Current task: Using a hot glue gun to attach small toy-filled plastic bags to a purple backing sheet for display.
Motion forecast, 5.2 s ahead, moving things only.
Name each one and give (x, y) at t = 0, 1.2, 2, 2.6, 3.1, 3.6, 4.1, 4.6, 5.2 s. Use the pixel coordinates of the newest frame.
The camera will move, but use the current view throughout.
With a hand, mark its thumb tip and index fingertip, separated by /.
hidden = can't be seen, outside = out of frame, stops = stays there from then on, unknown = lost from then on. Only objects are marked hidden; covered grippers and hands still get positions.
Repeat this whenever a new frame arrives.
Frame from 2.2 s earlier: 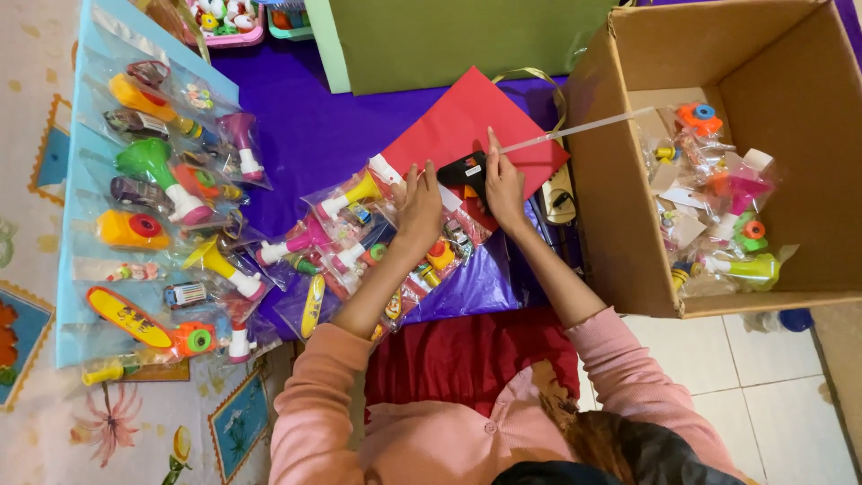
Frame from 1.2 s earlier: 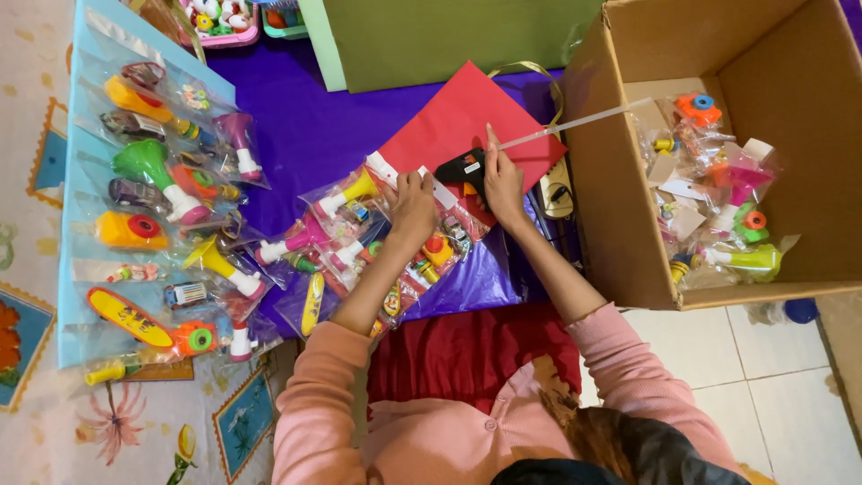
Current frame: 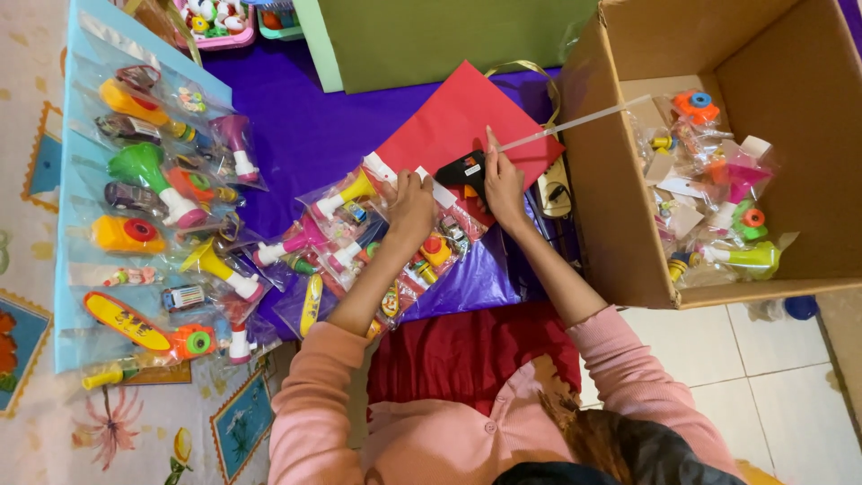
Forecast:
right hand: (491, 149)/(485, 128) (493, 153)/(487, 133) (498, 152)/(490, 134) (496, 154)/(490, 136) (497, 154)/(489, 138) (498, 155)/(488, 144) (497, 156)/(492, 135) (499, 155)/(492, 141) (498, 153)/(486, 150)

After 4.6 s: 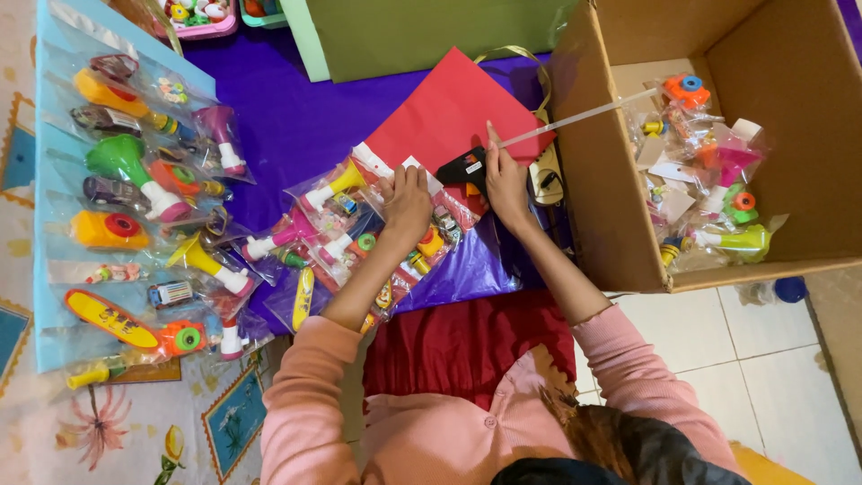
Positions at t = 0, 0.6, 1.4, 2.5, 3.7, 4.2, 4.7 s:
right hand: (491, 144)/(483, 129) (490, 141)/(478, 139) (485, 143)/(481, 119) (486, 142)/(479, 130) (485, 138)/(477, 165) (484, 139)/(477, 155) (484, 136)/(474, 145)

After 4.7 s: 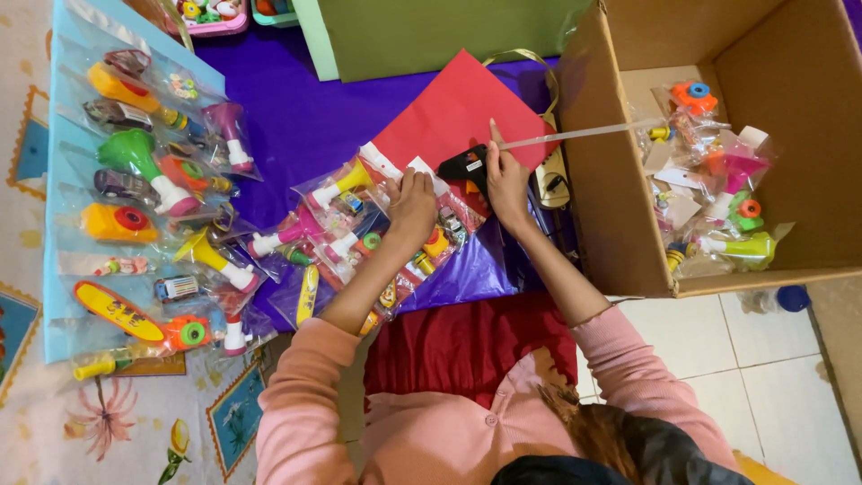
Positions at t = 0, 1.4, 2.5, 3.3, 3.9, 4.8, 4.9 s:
right hand: (491, 138)/(480, 147) (489, 147)/(483, 136) (494, 148)/(486, 146) (496, 149)/(489, 130) (489, 150)/(480, 138) (488, 156)/(482, 147) (491, 156)/(484, 139)

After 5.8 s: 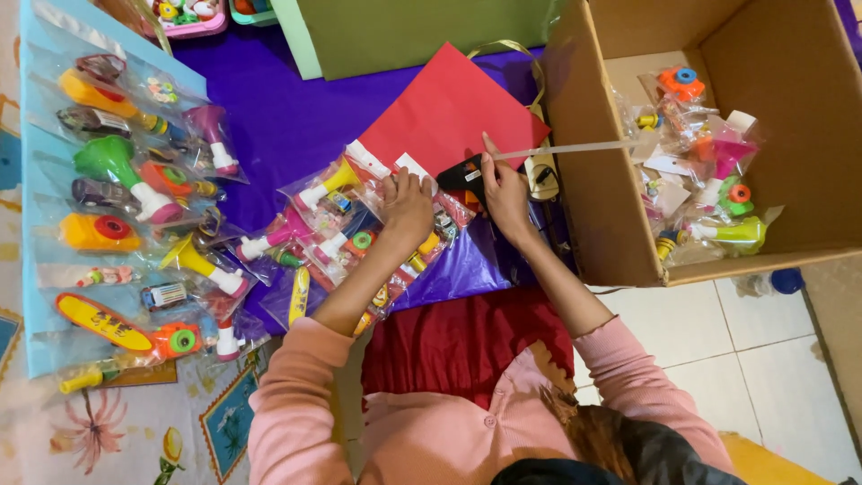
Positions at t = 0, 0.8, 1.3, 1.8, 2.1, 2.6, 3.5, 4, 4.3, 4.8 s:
left hand: (418, 202)/(425, 181) (425, 204)/(429, 183) (432, 202)/(427, 184) (436, 203)/(432, 187) (437, 203)/(431, 188) (436, 206)/(430, 189) (437, 205)/(431, 192) (438, 204)/(436, 191) stops
right hand: (479, 156)/(477, 154) (488, 154)/(481, 178) (489, 155)/(480, 164) (492, 155)/(482, 174) (491, 156)/(480, 178) (493, 157)/(482, 181) (499, 165)/(496, 145) (488, 169)/(487, 142) (485, 172)/(496, 133) (485, 177)/(499, 142)

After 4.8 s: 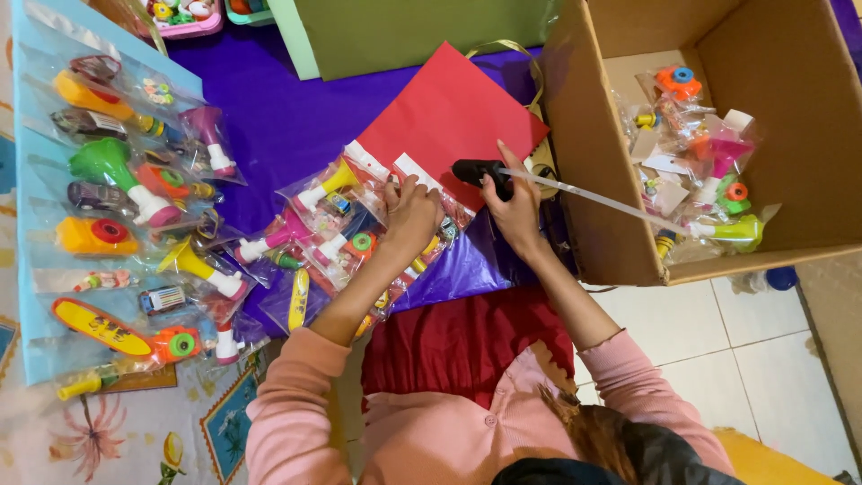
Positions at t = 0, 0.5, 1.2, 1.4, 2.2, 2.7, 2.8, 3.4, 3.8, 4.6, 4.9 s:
right hand: (482, 177)/(496, 142) (485, 181)/(493, 152) (489, 180)/(493, 155) (486, 182)/(491, 158) (478, 180)/(482, 157) (474, 172)/(478, 154) (473, 175)/(475, 156) (485, 167)/(474, 152) (484, 168)/(477, 143) stops

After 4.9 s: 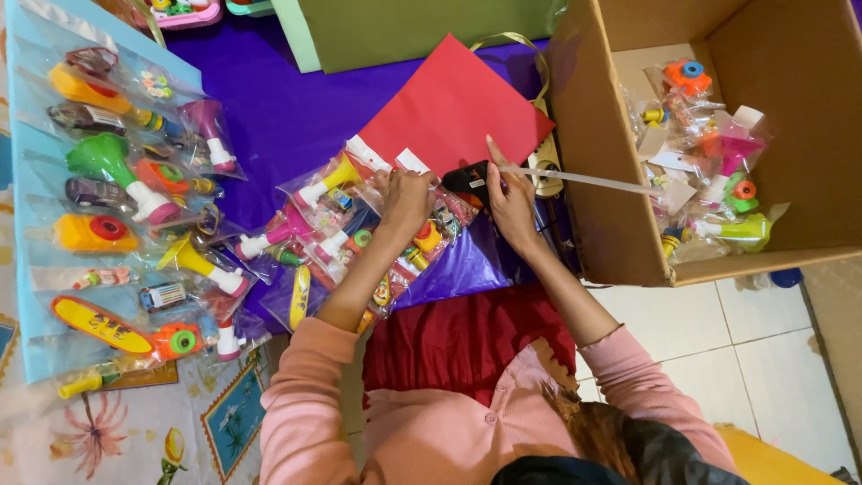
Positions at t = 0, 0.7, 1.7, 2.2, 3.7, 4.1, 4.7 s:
black hot glue gun: (475, 179) (478, 182) (480, 184) (463, 175) (478, 162) (447, 158) (449, 153)
right hand: (489, 168)/(486, 142) (492, 169)/(488, 142) (493, 171)/(489, 148) (463, 157)/(462, 135) (483, 164)/(498, 133) (454, 164)/(467, 131) (456, 157)/(467, 129)

